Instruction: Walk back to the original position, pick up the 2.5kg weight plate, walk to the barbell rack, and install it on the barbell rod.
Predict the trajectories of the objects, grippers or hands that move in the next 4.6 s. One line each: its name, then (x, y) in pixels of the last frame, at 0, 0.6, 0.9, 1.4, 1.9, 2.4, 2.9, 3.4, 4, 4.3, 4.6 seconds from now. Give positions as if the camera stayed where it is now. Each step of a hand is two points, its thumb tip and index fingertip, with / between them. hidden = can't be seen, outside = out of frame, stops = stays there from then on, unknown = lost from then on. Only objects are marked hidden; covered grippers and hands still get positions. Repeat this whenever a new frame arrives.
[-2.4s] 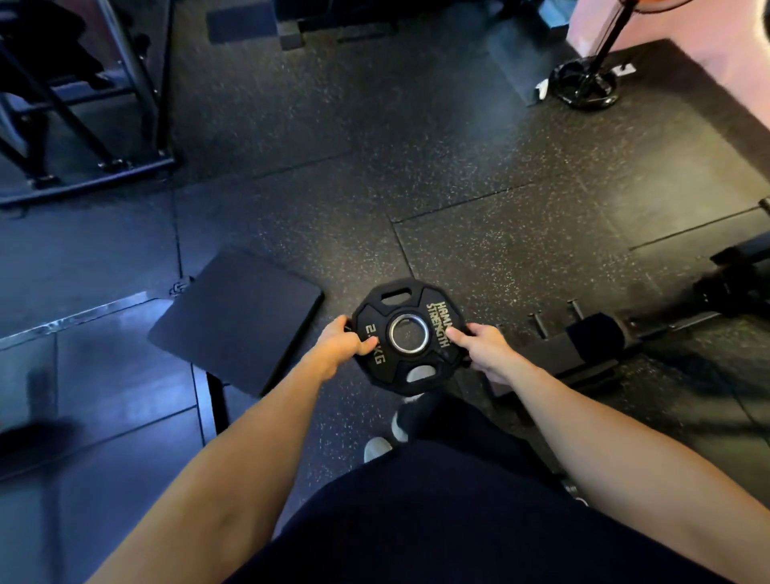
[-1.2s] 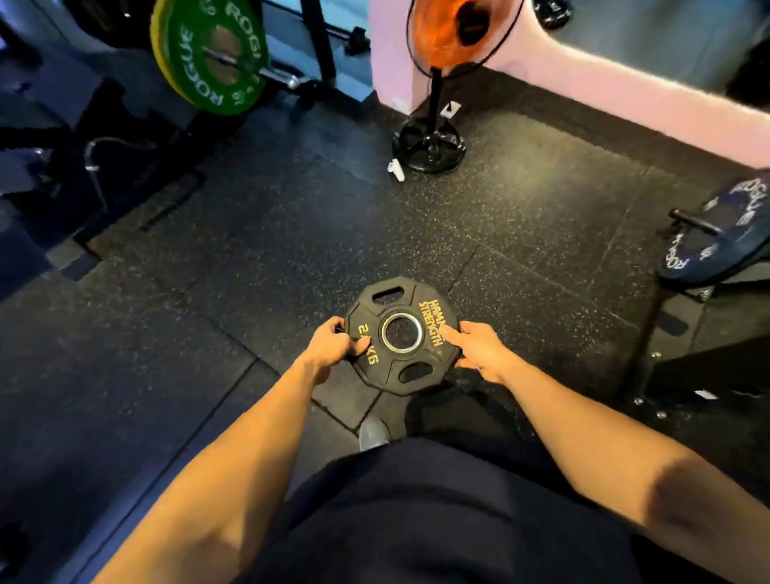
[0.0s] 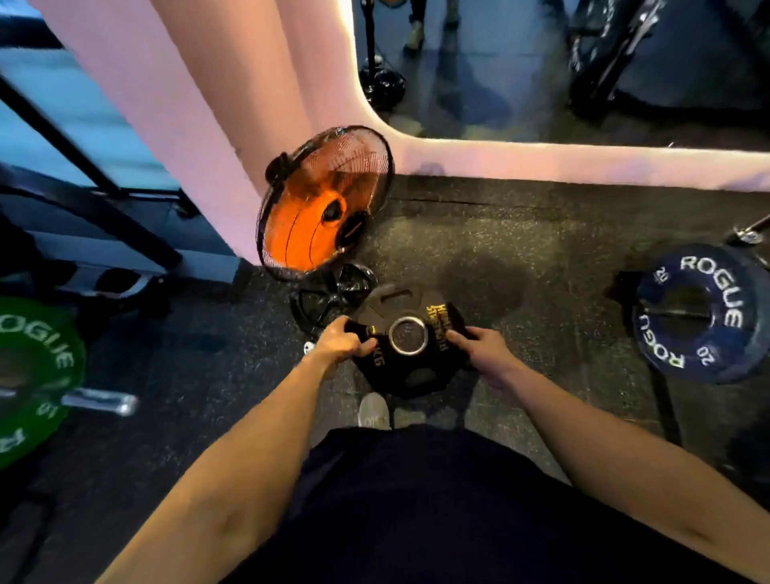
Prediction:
black 2.5kg Hammer Strength plate: (408, 337) (462, 191) (524, 157) (586, 179) outside outside outside outside outside outside outside
left hand: (372, 336)/(363, 324) (435, 192)/(427, 183) (492, 160)/(491, 152) (569, 171)/(576, 168) (766, 78)/outside outside outside outside outside outside outside
right hand: (446, 328)/(447, 329) (496, 201)/(495, 205) (550, 177)/(550, 180) (606, 207)/(602, 213) outside outside outside outside outside outside outside

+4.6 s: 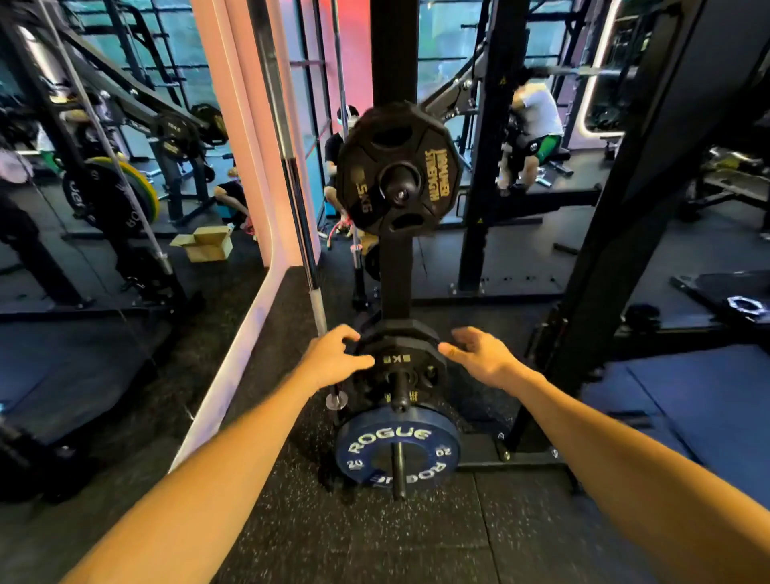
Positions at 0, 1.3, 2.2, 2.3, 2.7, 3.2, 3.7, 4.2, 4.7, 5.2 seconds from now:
left hand: (375, 371)/(361, 351) outside outside outside outside outside outside outside (690, 296)/(689, 304) (611, 327)/(609, 330)
right hand: (438, 354)/(453, 343) outside outside outside outside outside outside outside (723, 277)/(721, 281) (641, 320)/(641, 324)

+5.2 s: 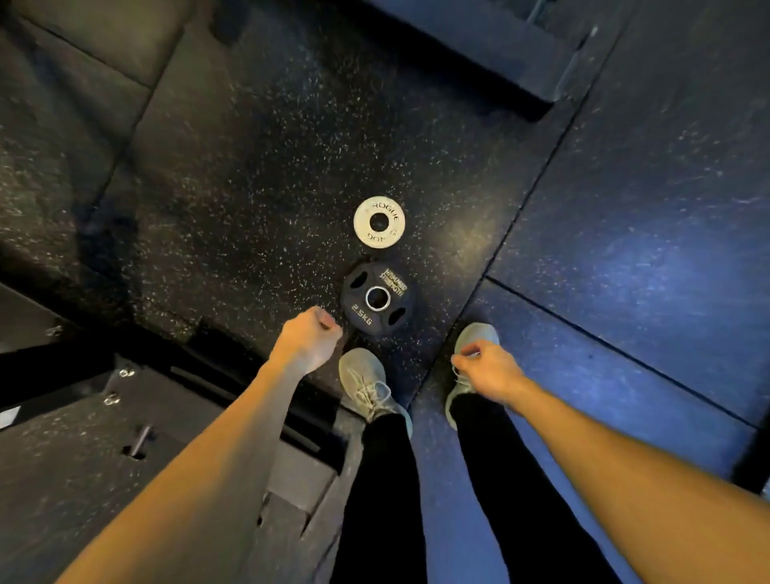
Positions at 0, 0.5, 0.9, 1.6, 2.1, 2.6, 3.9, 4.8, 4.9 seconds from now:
black 2.5kg Hammer Strength plate: (378, 297) (377, 298) (377, 299) (380, 309) (377, 368) (338, 536) outside outside outside
left hand: (337, 320)/(335, 320) (354, 283)/(346, 268) (356, 279)/(354, 266) (346, 310)/(334, 297) (292, 405)/(256, 369) outside outside outside outside
right hand: (445, 352)/(454, 351) (397, 307)/(415, 301) (394, 312)/(409, 301) (413, 302)/(419, 284) (463, 341)/(462, 293) (441, 492)/(365, 380) outside outside outside

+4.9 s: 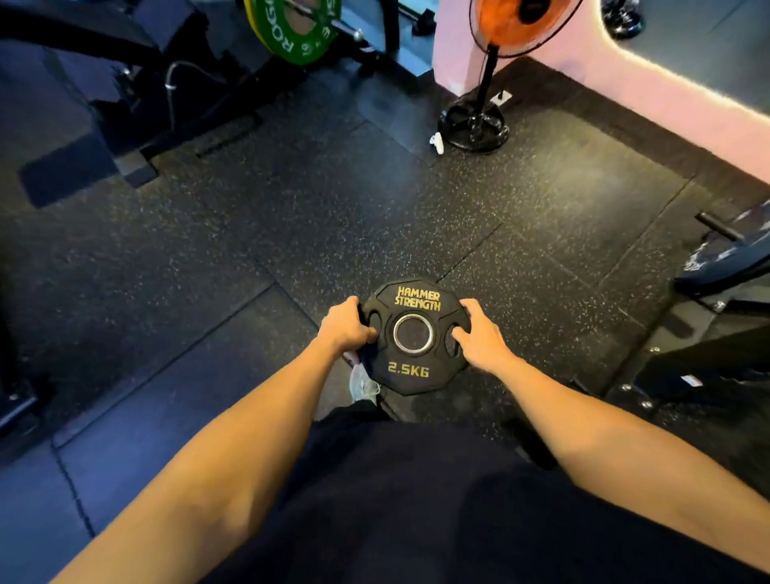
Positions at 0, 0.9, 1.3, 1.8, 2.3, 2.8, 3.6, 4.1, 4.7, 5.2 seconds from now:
black 2.5kg Hammer Strength plate: (413, 335) (471, 117) (507, 63) (552, 8) outside outside outside outside outside outside
left hand: (373, 334)/(360, 317) (444, 104)/(442, 97) (486, 46)/(482, 43) outside outside outside outside outside outside outside
right hand: (455, 327)/(454, 309) (504, 117)/(508, 106) (534, 65)/(540, 60) (578, 9)/(585, 6) outside outside outside outside outside outside

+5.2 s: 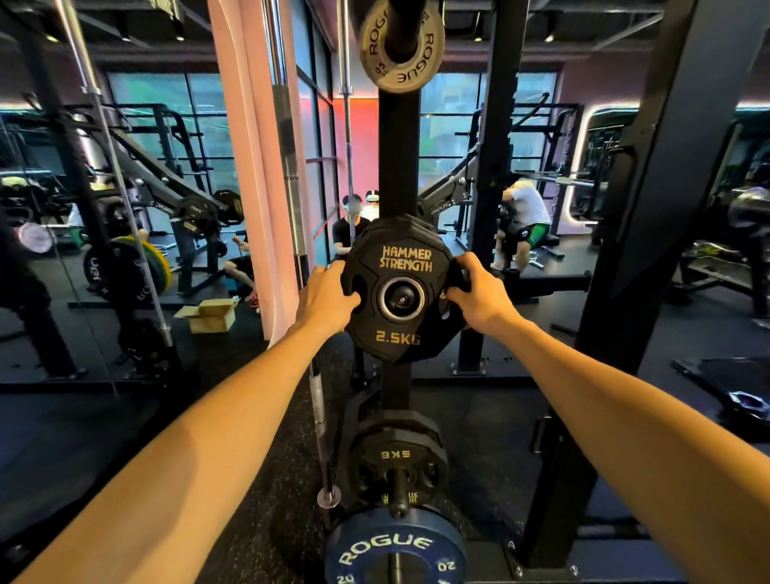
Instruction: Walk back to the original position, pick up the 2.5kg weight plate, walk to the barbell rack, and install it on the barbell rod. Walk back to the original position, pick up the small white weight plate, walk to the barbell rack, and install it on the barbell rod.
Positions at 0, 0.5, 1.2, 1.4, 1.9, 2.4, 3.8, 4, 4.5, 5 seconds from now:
black 2.5kg Hammer Strength plate: (402, 299) (402, 290) (402, 272) (402, 272) hidden hidden hidden hidden hidden hidden
left hand: (356, 293)/(351, 273) (359, 283)/(354, 263) (357, 405)/(338, 380) (359, 559)/(341, 536) outside outside outside outside outside outside
right hand: (450, 292)/(450, 268) (448, 291)/(455, 273) (443, 396)/(460, 371) (438, 557)/(452, 534) outside outside outside outside outside outside

